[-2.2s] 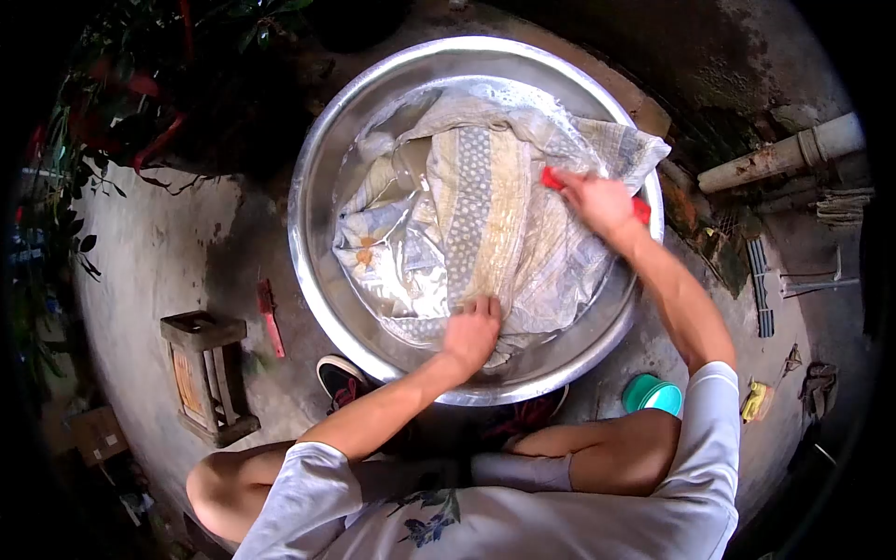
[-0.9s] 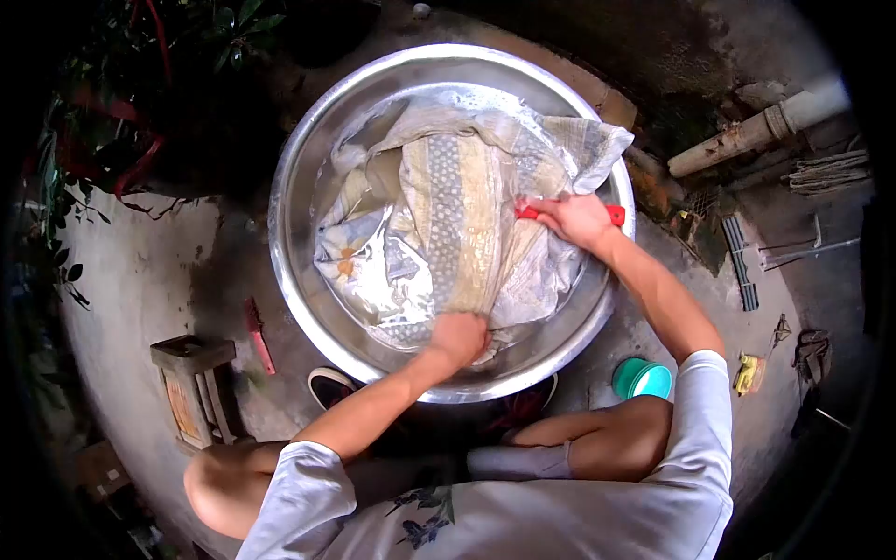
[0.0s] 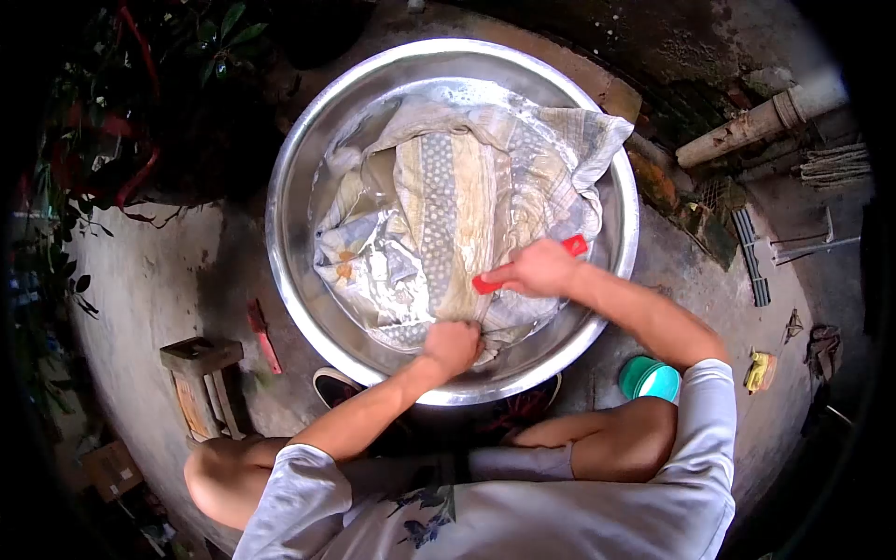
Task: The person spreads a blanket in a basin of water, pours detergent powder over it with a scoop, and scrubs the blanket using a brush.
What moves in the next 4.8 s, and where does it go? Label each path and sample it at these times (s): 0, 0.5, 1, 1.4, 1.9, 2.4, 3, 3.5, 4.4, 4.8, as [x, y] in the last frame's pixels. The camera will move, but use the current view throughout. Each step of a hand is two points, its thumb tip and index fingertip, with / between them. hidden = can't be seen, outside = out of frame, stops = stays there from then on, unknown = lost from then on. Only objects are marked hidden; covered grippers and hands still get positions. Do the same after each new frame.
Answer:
striped patterned blanket: [458, 224] [462, 221] [457, 218] [443, 220] [433, 213] [429, 208] [432, 222] [432, 216] stops
red scrub brush: [529, 265] [548, 169] [532, 197] [545, 137] [491, 249] [474, 309] [467, 336] [514, 245] [471, 280] [461, 358]
left hand: [483, 342]/[468, 338] [488, 346]/[475, 340] [480, 330]/[469, 333] [491, 341]/[475, 341] [430, 342]/[428, 340] [390, 308]/[376, 317] [326, 185]/[343, 180] [331, 222]/[322, 214] [303, 246]/[308, 237] [331, 261]/[321, 248]
right hand: [505, 282]/[483, 276] [508, 228]/[491, 218] [511, 207]/[488, 197] [515, 148]/[502, 134] [470, 236]/[472, 242] [460, 296]/[478, 290] [459, 320]/[472, 321] [510, 248]/[520, 230] [464, 283]/[471, 260] [455, 369]/[462, 355]

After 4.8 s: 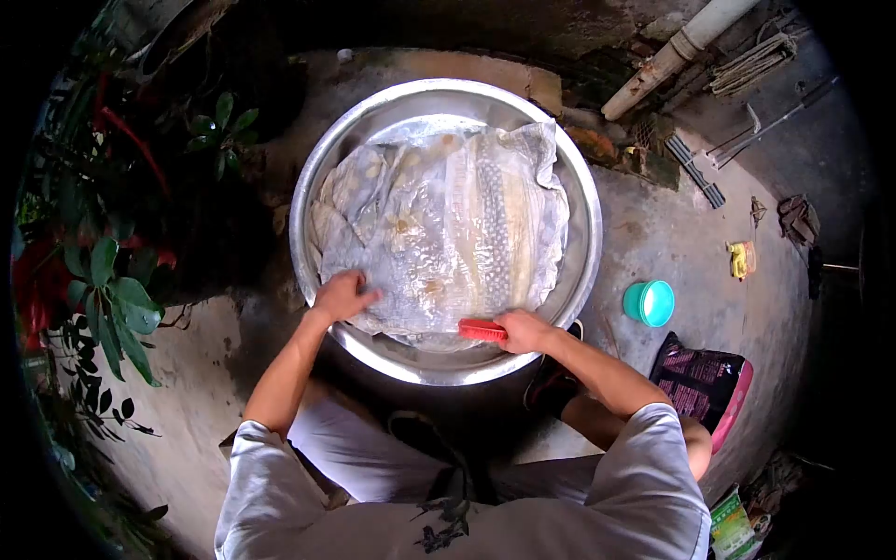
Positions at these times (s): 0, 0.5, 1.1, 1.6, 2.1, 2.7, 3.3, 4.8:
striped patterned blanket: [442, 231] [446, 230] [447, 231] [445, 236] [441, 237] [443, 237] [463, 240] [447, 246]
red scrub brush: [504, 332] [512, 259] [503, 271] [538, 236] [530, 290] [512, 326] [523, 337] [469, 366]
left hand: [374, 296]/[359, 289] [349, 212]/[346, 214] [399, 248]/[374, 200] [498, 324]/[505, 303] [487, 312]/[490, 307] [463, 306]/[459, 309] [430, 318]/[431, 309] [323, 297]/[330, 300]
right hand: [503, 341]/[503, 330] [507, 257]/[516, 245] [492, 271]/[506, 258] [528, 232]/[542, 220] [510, 304]/[524, 278] [508, 331]/[514, 318] [519, 339]/[521, 327] [462, 370]/[464, 353]

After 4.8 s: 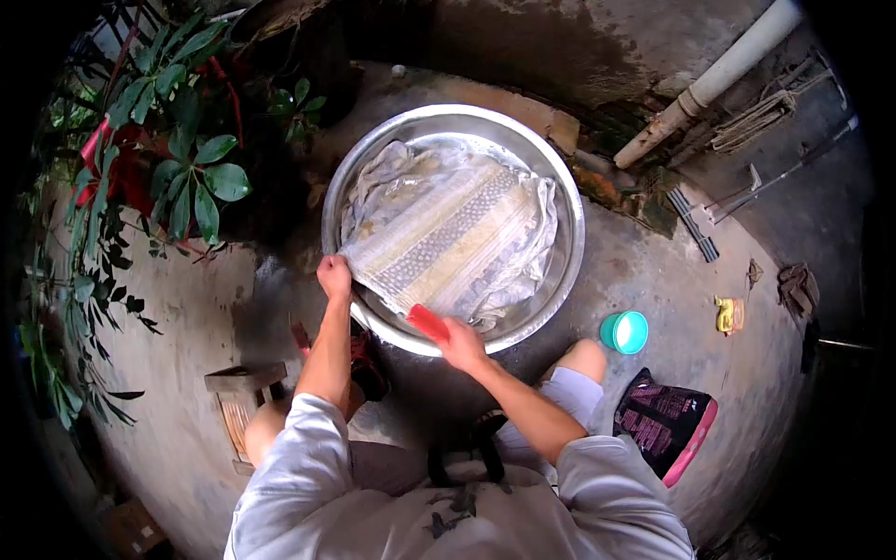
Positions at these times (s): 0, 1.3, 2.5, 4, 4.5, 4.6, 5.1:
red scrub brush: [445, 336] [439, 300] [481, 266] [523, 254] [510, 280] [482, 320] [533, 261]
left hand: [339, 257]/[345, 261] [440, 357]/[437, 329] [440, 356]/[440, 336] stops
right hand: [438, 338]/[443, 324] [436, 312]/[424, 297] [479, 262]/[472, 254] [510, 257]/[510, 255] [500, 281]/[496, 277] [475, 322]/[472, 314] [531, 268]/[530, 267]

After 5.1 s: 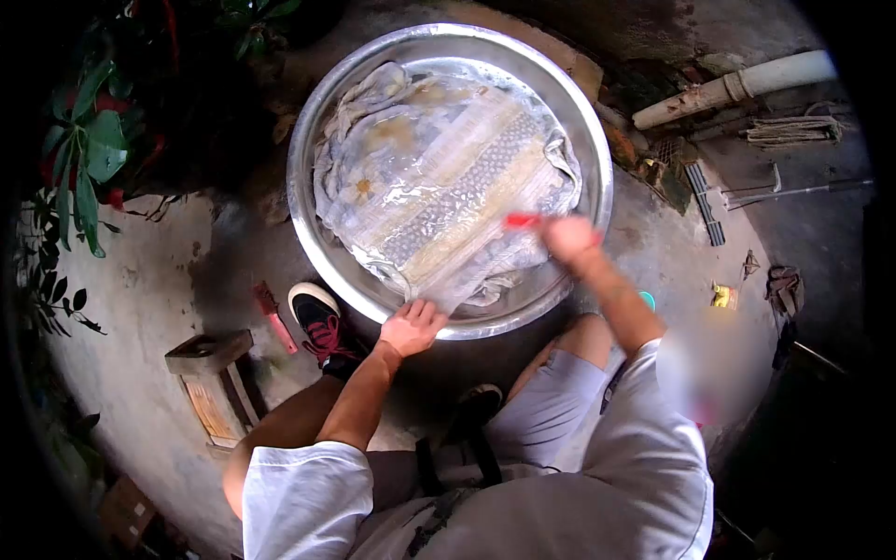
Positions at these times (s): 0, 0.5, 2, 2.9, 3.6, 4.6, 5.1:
red scrub brush: [552, 227] [580, 206] [485, 275] [567, 202] [477, 276] [508, 232] [510, 222]
right hand: [548, 235]/[545, 233] [566, 203]/[563, 206] [476, 279]/[485, 259] [550, 196]/[568, 208] [469, 289]/[485, 284] [501, 239]/[512, 242] [502, 225]/[512, 229]

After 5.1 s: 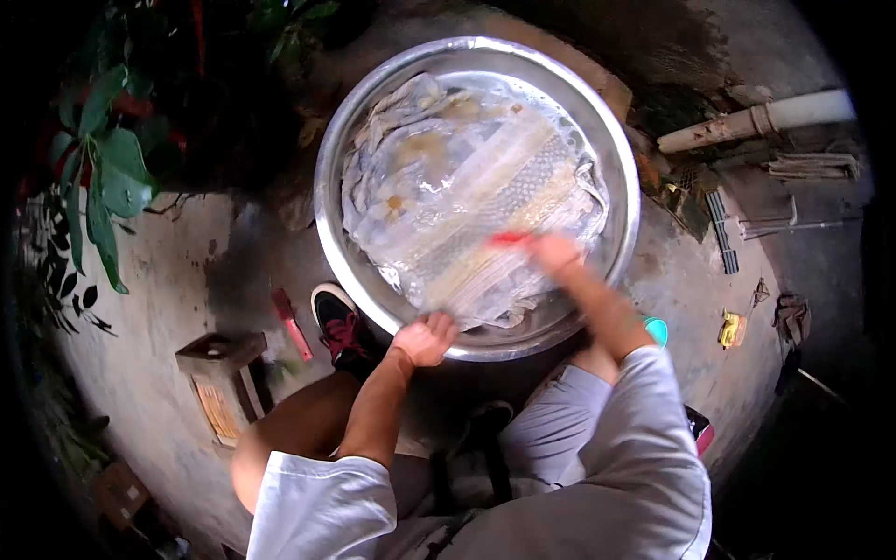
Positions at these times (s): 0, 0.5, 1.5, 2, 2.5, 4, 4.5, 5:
red scrub brush: [536, 245] [563, 213] [600, 215] [601, 211] [587, 216] [565, 233] [531, 261] [511, 295]
left hand: [443, 346]/[448, 328] [442, 346]/[446, 329] [444, 346]/[451, 329] [441, 345]/[448, 333] [440, 357]/[454, 327] [443, 358]/[457, 329] [461, 360]/[466, 299] [440, 365]/[434, 311]
right hand: [529, 248]/[537, 252] [525, 253]/[535, 254] [576, 212]/[593, 225] [582, 210]/[594, 225] [575, 211]/[584, 224] [564, 230]/[571, 236] [526, 260]/[534, 260] [512, 307]/[509, 295]

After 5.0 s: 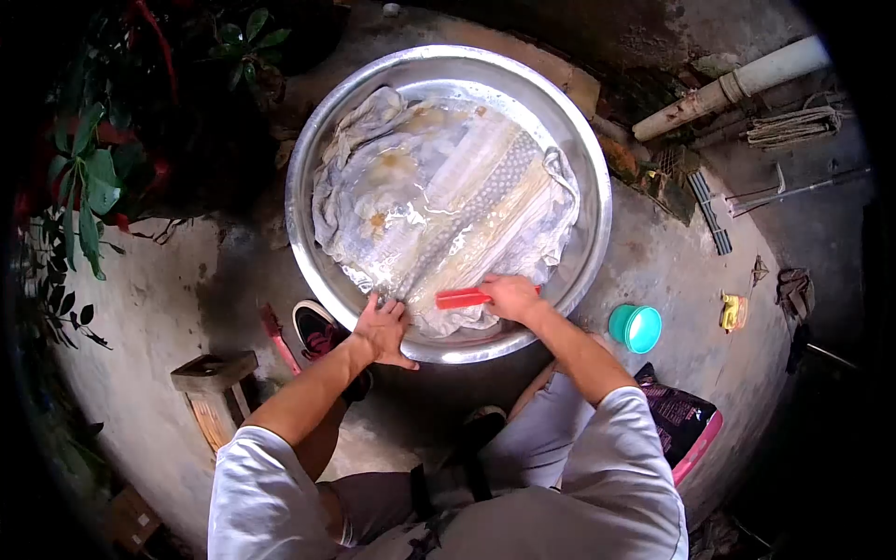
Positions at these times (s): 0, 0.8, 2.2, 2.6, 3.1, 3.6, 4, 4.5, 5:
red scrub brush: [486, 294] [561, 190] [567, 189] [547, 192] [556, 182] [569, 179] [548, 203] [559, 194] [562, 191]
left hand: [416, 368]/[408, 316] [419, 363]/[421, 330] stops
right hand: [488, 306]/[484, 295] [547, 184]/[563, 200] [552, 186]/[567, 191] [532, 186]/[551, 196] [538, 175]/[557, 183] [558, 173]/[571, 185] [543, 204]/[555, 215] [549, 191]/[562, 197] [547, 183]/[565, 196]

